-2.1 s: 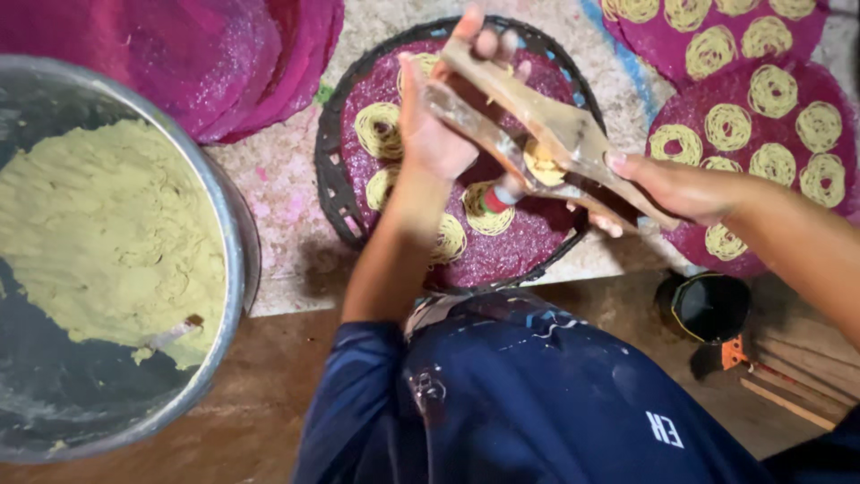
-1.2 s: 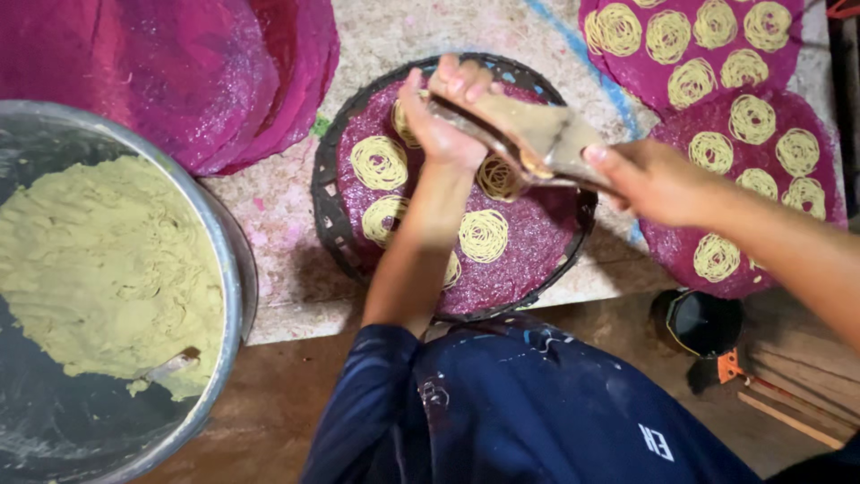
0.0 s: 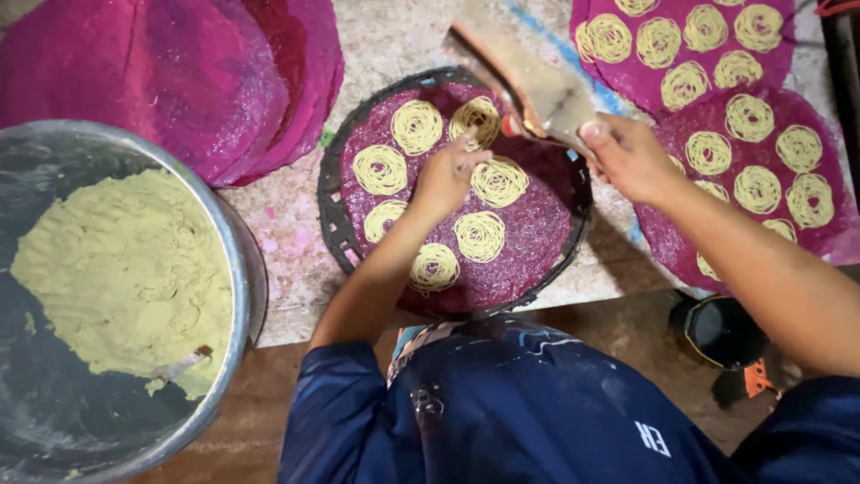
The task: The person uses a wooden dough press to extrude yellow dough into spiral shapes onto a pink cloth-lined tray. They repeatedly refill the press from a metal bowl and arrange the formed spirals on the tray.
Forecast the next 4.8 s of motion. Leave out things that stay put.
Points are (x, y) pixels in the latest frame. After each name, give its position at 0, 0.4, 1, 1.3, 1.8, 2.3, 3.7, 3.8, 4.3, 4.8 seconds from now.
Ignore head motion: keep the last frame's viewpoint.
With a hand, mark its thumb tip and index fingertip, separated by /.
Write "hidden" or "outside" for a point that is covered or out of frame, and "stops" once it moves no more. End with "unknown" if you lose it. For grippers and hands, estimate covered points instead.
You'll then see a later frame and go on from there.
wooden dough press: (540, 97) (622, 121) (690, 172) (691, 179) (687, 186) (584, 194) outside outside outside outside
dough-smeared spatula: (184, 363) (184, 363) (184, 363) (184, 363) (184, 363) (184, 363) (120, 407) (114, 398) (143, 376) (174, 352)
left hand: (471, 162)/(473, 128) (471, 164)/(474, 155) (485, 156)/(481, 154) (464, 162)/(466, 159) (470, 159)/(467, 160) (549, 232)/(575, 166) (23, 453)/outside (9, 451)/outside outside outside
right hand: (584, 127)/(580, 145) (662, 168)/(611, 190) (718, 220)/(649, 216) (718, 232)/(646, 223) (710, 245)/(645, 228) (621, 278)/(614, 222) (164, 376)/(161, 344) (151, 370)/(149, 355) (111, 345)/(119, 335) (207, 319)/(184, 337)

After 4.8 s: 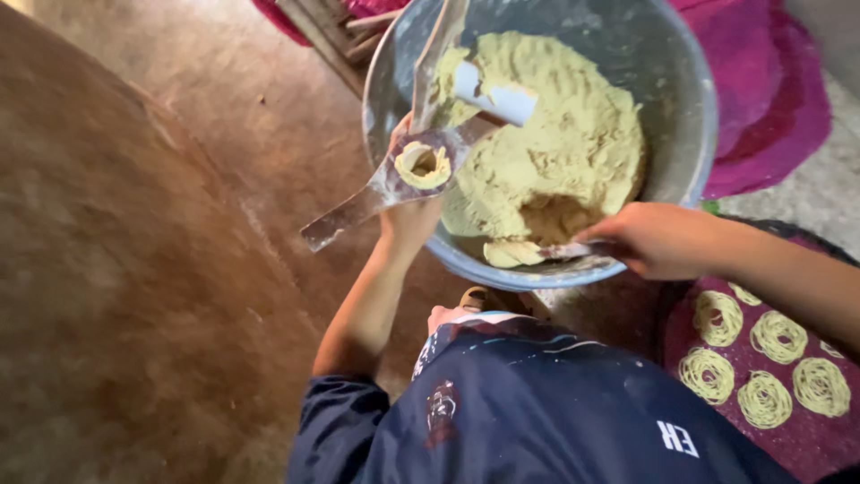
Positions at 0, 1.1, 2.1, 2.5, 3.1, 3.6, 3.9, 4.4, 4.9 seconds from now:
wooden dough press: (427, 151) (485, 138) (477, 178) (481, 164) (760, 312) (784, 441) (797, 402) outside (841, 382)
round black woven tray: (769, 336) (769, 336) (769, 336) (769, 336) (769, 336) (769, 336) (769, 336) (670, 305) (689, 307)
magenta cloth with dough spirals: (777, 347) (777, 347) (777, 347) (777, 347) (777, 347) (777, 347) (777, 347) (678, 307) (694, 304)
dough-smeared spatula: (564, 250) (550, 216) (545, 190) (527, 179) (486, 188) (459, 195) stops
left hand: (455, 154)/(426, 108) (506, 161)/(497, 111) (501, 197)/(496, 147) (485, 177)/(492, 148) (652, 338)/(706, 287) (738, 452)/(778, 426) (743, 415)/(770, 369) (582, 312)/(586, 264) (686, 207)/(681, 191)
right hand: (618, 266)/(570, 248) (583, 250)/(577, 206) (666, 220)/(640, 202) (606, 210)/(599, 198) outside outside outside/(779, 439) outside outside/(776, 409)

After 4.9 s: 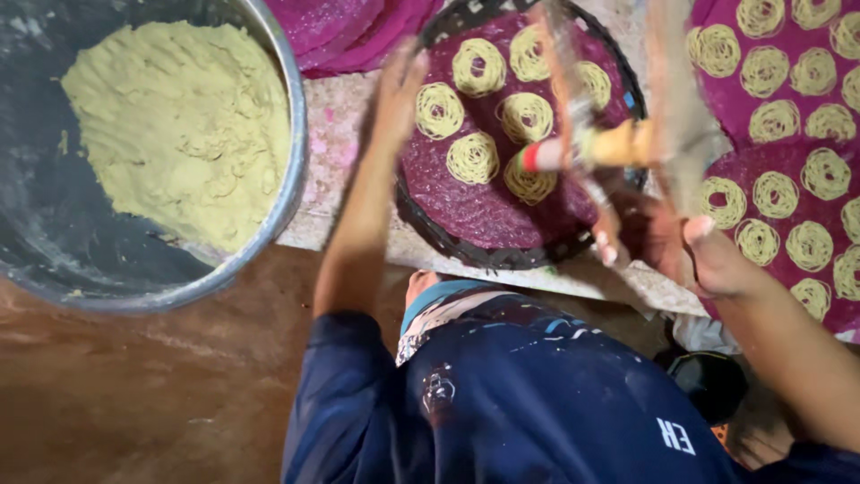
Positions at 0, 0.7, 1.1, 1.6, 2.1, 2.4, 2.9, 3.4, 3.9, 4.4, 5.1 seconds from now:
wooden dough press: (625, 145) (534, 169) (517, 150) (507, 142) (526, 127) (519, 137) (580, 112) (749, 95) (775, 109) (759, 126) (500, 158)
round black woven tray: (517, 134) (512, 117) (512, 117) (512, 117) (512, 117) (512, 117) (509, 131) (538, 132) (529, 145) (535, 106) (503, 126)
magenta cloth with dough spirals: (517, 130) (512, 113) (512, 113) (512, 113) (512, 113) (512, 113) (509, 125) (538, 132) (528, 143) (537, 103) (506, 114)
left hand: (419, 64)/(411, 45) (416, 111)/(433, 78) (390, 88)/(418, 74) (378, 67)/(404, 54) (394, 44)/(436, 31) (449, 137)/(480, 161) (414, 180)/(399, 151) (428, 203)/(400, 172) (415, 204)/(387, 162) (428, 159)/(396, 129) (335, 101)/(416, 34)
right hand: (694, 223)/(603, 201) (620, 201)/(603, 244) (597, 186)/(598, 232) (589, 176)/(590, 227) (604, 163)/(593, 201) (583, 168)/(572, 191) (643, 156)/(606, 177) (802, 169)/(703, 144) (789, 186)/(725, 150) (781, 205)/(698, 161) (580, 166)/(558, 211)

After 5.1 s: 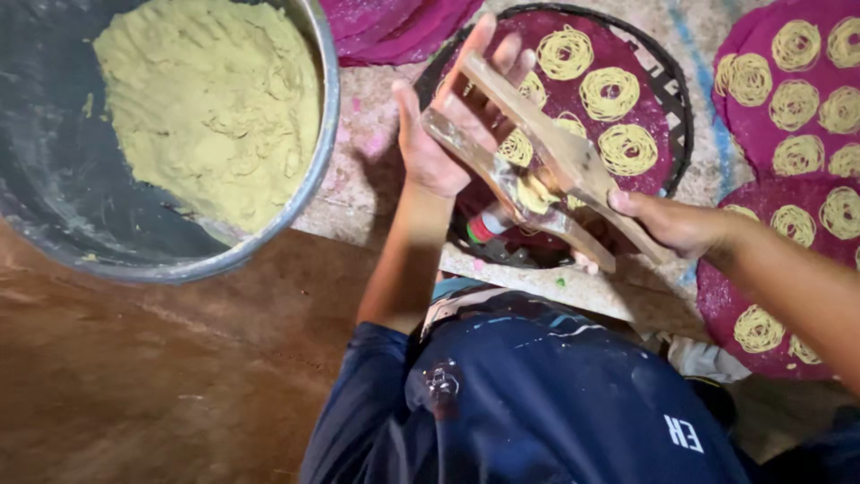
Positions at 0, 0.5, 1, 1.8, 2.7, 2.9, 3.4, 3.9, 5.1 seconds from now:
wooden dough press: (551, 172) (515, 163) (523, 156) (521, 136) (693, 126) (649, 15) outside outside outside
magenta cloth with dough spirals: (554, 128) (554, 128) (554, 128) (554, 128) (554, 128) (554, 128) (554, 128) (605, 177) outside
left hand: (392, 97)/(481, 41) (385, 99)/(416, 92) (388, 94)/(426, 86) (395, 64)/(462, 65) (433, 202)/(447, 168) (421, 195)/(429, 164) (447, 203)/(455, 176) (493, 196)/(482, 178) (782, 12)/(774, 0)
right hand: (615, 189)/(585, 232) (566, 175)/(568, 228) (571, 170)/(588, 217) (574, 155)/(573, 182) (716, 198)/(651, 165) (633, 103)/(631, 110) (383, 30)/outside (712, 126)/(729, 113) outside

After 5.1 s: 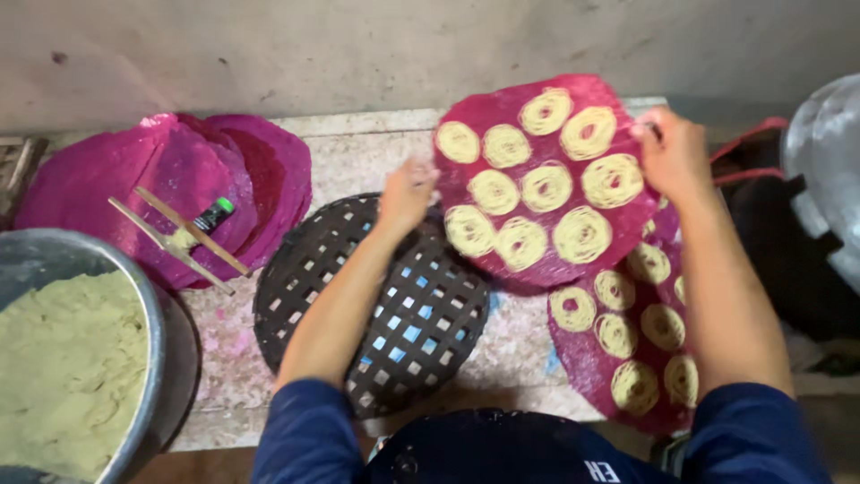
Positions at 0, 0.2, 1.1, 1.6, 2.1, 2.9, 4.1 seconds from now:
wooden dough press: (181, 239) (181, 239) (181, 239) (181, 239) (181, 240) (490, 309) (498, 284)
round black woven tray: (372, 304) (372, 304) (367, 314) (337, 344) (340, 335) stops
magenta cloth with dough spirals: (544, 181) (559, 163) (463, 171) (448, 202) stops
bunch of round pink cloths: (141, 195) (141, 195) (141, 195) (141, 195) (141, 195) (145, 225) (158, 214)
left hand: (435, 175)/(430, 170) (463, 152)/(455, 147) (265, 266)/(261, 254) (230, 423)/(208, 415) outside (222, 200)/(188, 191) (232, 193)/(234, 199)
right hand: (632, 128)/(636, 123) (645, 112)/(644, 110) (528, 203)/(531, 194) (267, 295)/(262, 274) (205, 289)/(222, 248) (457, 334)/(480, 308) (464, 343)/(487, 329)

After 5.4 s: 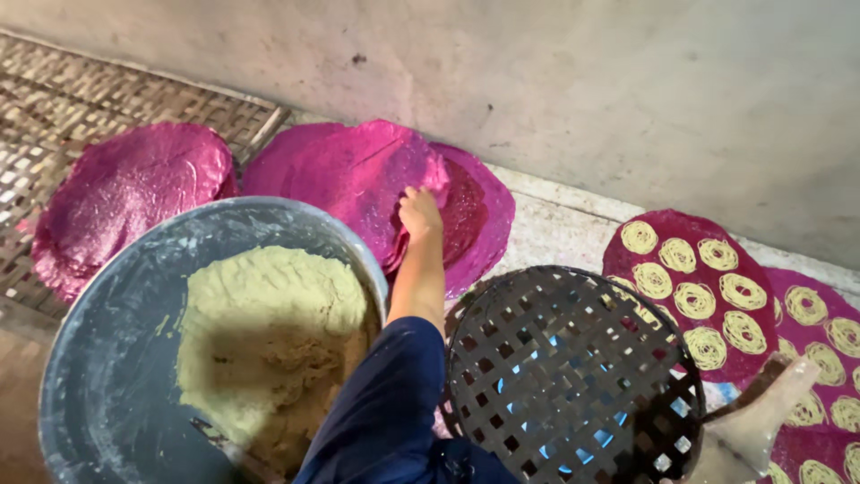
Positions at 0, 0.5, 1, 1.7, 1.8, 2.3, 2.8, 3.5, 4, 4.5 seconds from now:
wooden dough press: (746, 437) outside outside outside outside outside outside outside outside outside
bunch of round pink cloths: (370, 186) (430, 133) (500, 180) (504, 252) (506, 273) (542, 369) (629, 251) (561, 377) stops
round red cloth: hidden hidden hidden hidden hidden hidden (509, 368) (435, 281) (467, 254) (538, 330)
left hand: (425, 201)/(417, 195) (400, 62)/(399, 40) (497, 71)/(489, 65) (568, 160)/(553, 167) (574, 183)/(568, 189) (567, 272)/(561, 256) (660, 311)/(660, 291) (453, 364)/(463, 329) (413, 221)/(413, 214) (594, 392)/(605, 376)
right hand: (674, 444)/(703, 435) outside outside outside outside outside outside outside outside outside

